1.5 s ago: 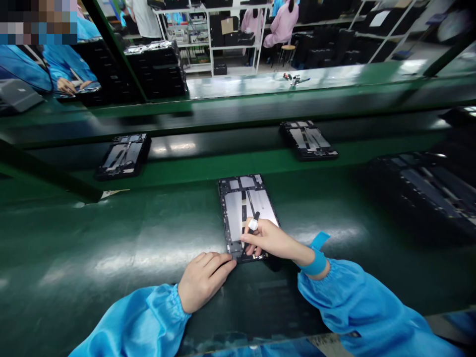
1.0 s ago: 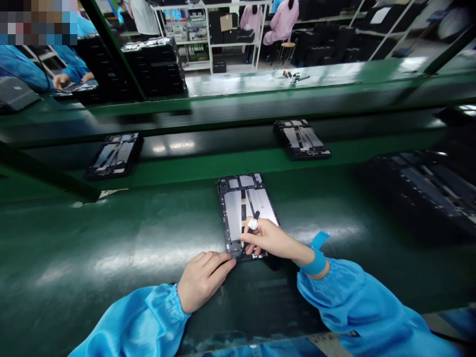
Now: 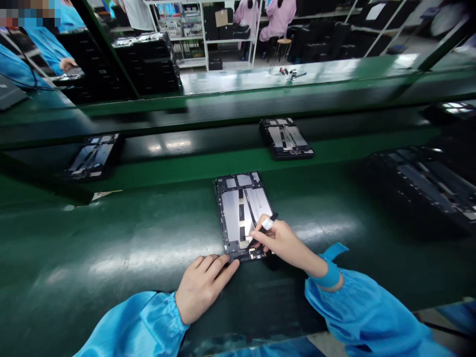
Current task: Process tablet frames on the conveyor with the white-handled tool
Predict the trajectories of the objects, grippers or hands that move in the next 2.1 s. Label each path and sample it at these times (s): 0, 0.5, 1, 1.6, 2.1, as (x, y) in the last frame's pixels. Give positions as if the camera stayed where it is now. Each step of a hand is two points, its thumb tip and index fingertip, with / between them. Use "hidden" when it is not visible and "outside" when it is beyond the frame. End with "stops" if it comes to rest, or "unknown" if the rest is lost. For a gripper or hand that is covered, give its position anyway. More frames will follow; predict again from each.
black tweezers with white handle wrap: (266, 226) (269, 231) (267, 232) (272, 230) (256, 210)
black tablet frame with silver panels: (244, 213) (244, 213) (244, 213) (244, 213) (220, 216)
left hand: (223, 273)/(237, 261) (223, 270)/(236, 262) (224, 269)/(238, 258) (225, 269)/(242, 257) (228, 253)/(239, 240)
right hand: (247, 233)/(254, 237) (251, 238)/(258, 241) (250, 239)/(257, 242) (257, 230)/(264, 236) (250, 206)/(246, 209)

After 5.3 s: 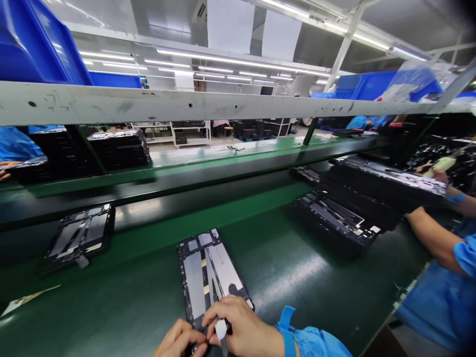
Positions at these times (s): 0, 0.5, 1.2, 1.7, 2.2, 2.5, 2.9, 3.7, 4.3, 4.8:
black tweezers with white handle wrap: (221, 328) (219, 331) (224, 330) (246, 320) (245, 335) (250, 322) (250, 328) (249, 338) (253, 336) (249, 354)
right hand: (211, 342)/(200, 330) (212, 336)/(198, 327) (223, 335)/(204, 327) (232, 319)/(216, 315) (231, 334)/(226, 340) (236, 324)/(234, 329) (235, 330)/(228, 332) (231, 341)/(225, 342) (230, 351)/(233, 349) outside

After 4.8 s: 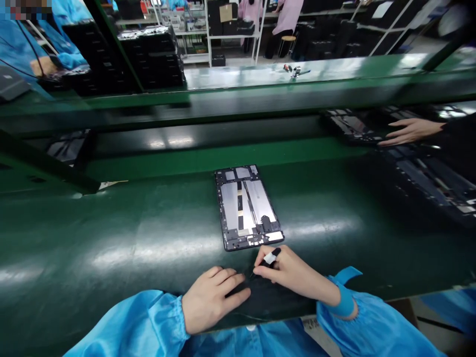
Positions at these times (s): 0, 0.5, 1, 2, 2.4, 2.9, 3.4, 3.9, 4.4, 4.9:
black tweezers with white handle wrap: (269, 260) (268, 257) (251, 212) (248, 215) (247, 215) (268, 215) (268, 223) (267, 222) (266, 222) (273, 220)
left hand: (238, 296)/(250, 290) (238, 296)/(251, 292) (223, 257)/(232, 251) (223, 258)/(232, 251) (223, 259)/(233, 250) (222, 259)/(235, 248) (221, 257)/(234, 248) (221, 257)/(237, 246) (224, 256)/(239, 245) (222, 253)/(235, 246)
right hand: (252, 268)/(257, 269) (252, 267)/(258, 269) (232, 226)/(242, 226) (230, 231)/(240, 230) (230, 231)/(240, 230) (250, 223)/(256, 226) (251, 229)/(257, 234) (251, 227)/(256, 232) (251, 227)/(256, 233) (255, 224)/(261, 229)

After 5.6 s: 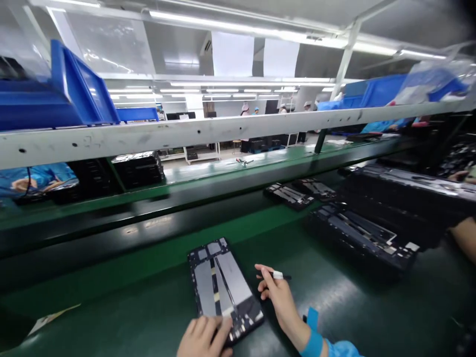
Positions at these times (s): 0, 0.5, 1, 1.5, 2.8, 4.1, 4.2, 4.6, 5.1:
black tweezers with white handle wrap: (275, 276) (269, 277) (258, 286) (256, 288) (256, 288) (256, 288) (256, 288) (256, 288) (273, 271)
black tablet frame with silver panels: (198, 257) (180, 228) (117, 244) stops
right hand: (260, 266)/(254, 268) (254, 270)/(246, 272) (240, 287)/(244, 295) (240, 292)/(245, 299) (241, 292)/(244, 299) (239, 292)/(244, 300) (239, 292)/(244, 300) (239, 292)/(245, 299) (259, 265)/(252, 261)

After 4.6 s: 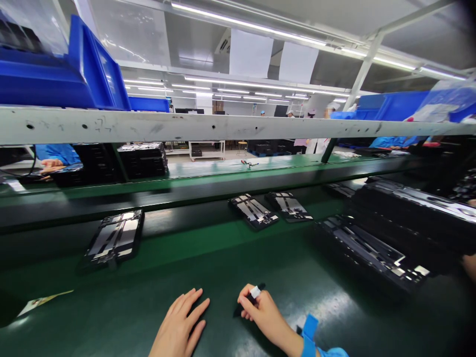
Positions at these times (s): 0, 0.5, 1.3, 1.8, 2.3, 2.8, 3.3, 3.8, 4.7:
black tweezers with white handle wrap: (253, 295) (272, 279) (264, 222) (258, 261) (271, 335) outside outside outside outside
black tablet frame with silver panels: (253, 210) (253, 210) (242, 210) (234, 246) (221, 313) (217, 308) stops
left hand: (203, 320)/(212, 298) (203, 321)/(211, 298) (232, 236)/(233, 225) (215, 270)/(207, 256) outside/(196, 337) outside outside outside outside
right hand: (236, 297)/(240, 305) (259, 272)/(250, 265) (263, 222)/(261, 215) (250, 265)/(251, 241) (256, 354)/(249, 303) outside outside outside outside

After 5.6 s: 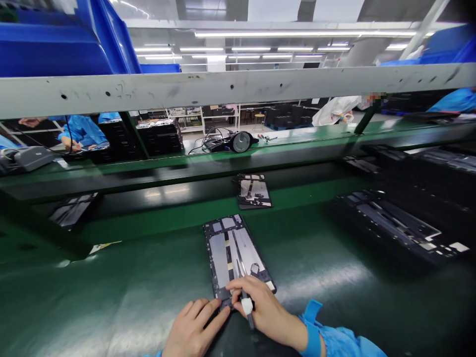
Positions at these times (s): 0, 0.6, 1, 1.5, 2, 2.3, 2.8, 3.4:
black tweezers with white handle wrap: (247, 306) (246, 304) (250, 309) (271, 297) (263, 310) (269, 300) (269, 302) (265, 316)
right hand: (239, 305)/(226, 292) (240, 304)/(225, 289) (241, 301)/(229, 292) (251, 295)/(247, 294) (245, 306)/(243, 308) (252, 297)/(253, 306) (252, 298)/(251, 303) (248, 314)/(241, 315)

